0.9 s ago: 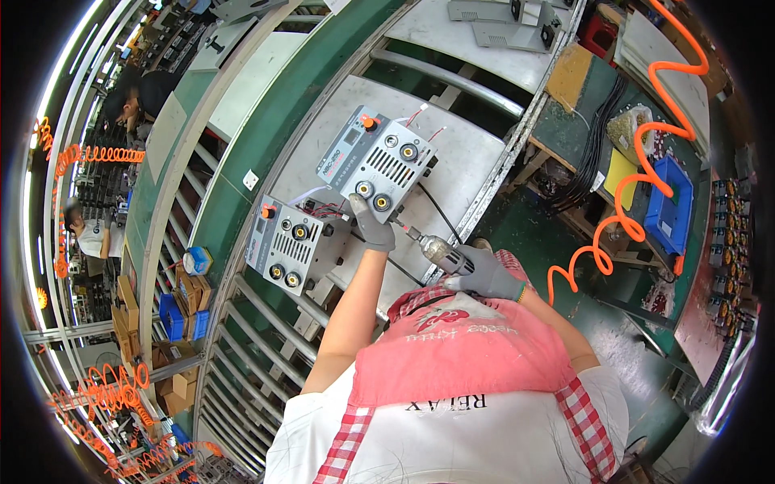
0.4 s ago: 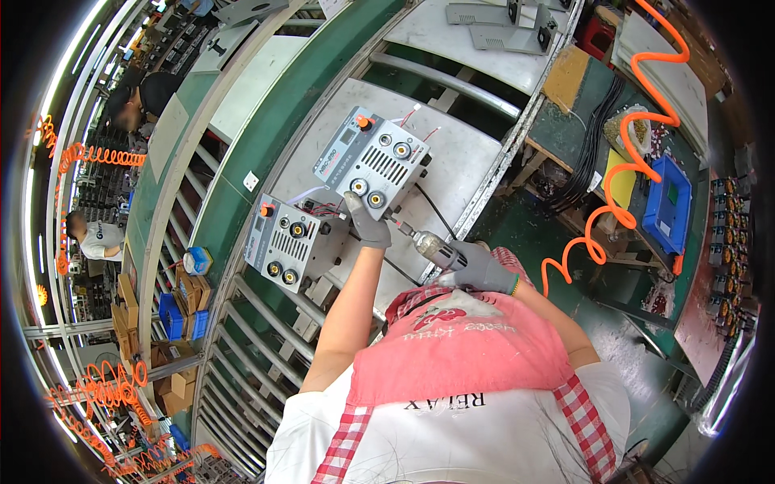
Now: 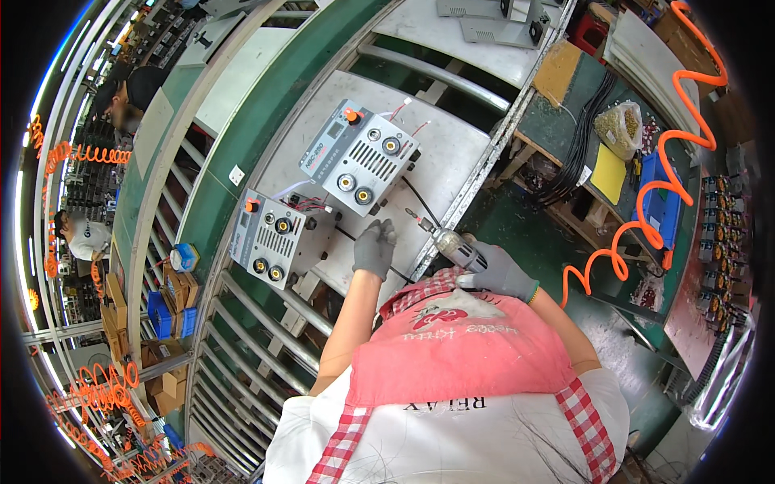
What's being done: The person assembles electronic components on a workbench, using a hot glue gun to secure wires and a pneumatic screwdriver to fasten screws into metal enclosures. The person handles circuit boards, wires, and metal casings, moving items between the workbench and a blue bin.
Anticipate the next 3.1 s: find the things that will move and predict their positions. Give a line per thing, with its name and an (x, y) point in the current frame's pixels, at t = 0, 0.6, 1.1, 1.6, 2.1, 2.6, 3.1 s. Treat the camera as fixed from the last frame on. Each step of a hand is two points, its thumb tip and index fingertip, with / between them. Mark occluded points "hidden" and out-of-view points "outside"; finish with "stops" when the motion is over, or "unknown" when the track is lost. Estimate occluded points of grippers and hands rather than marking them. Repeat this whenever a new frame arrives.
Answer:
pneumatic screwdriver: (455, 248) (466, 247) (471, 238) (476, 237) (472, 210) (460, 203) (456, 196)
left hand: (370, 220)/(377, 216) (404, 204)/(413, 204) (408, 195)/(415, 207) (421, 199)/(418, 211) (426, 184)/(417, 209) (410, 112)/(386, 124) (405, 109)/(385, 124)
right hand: (460, 282)/(465, 261) (473, 279)/(479, 258) (480, 268)/(484, 248) (489, 267)/(490, 246) (481, 241)/(481, 226) (470, 235)/(473, 215) (469, 224)/(468, 214)

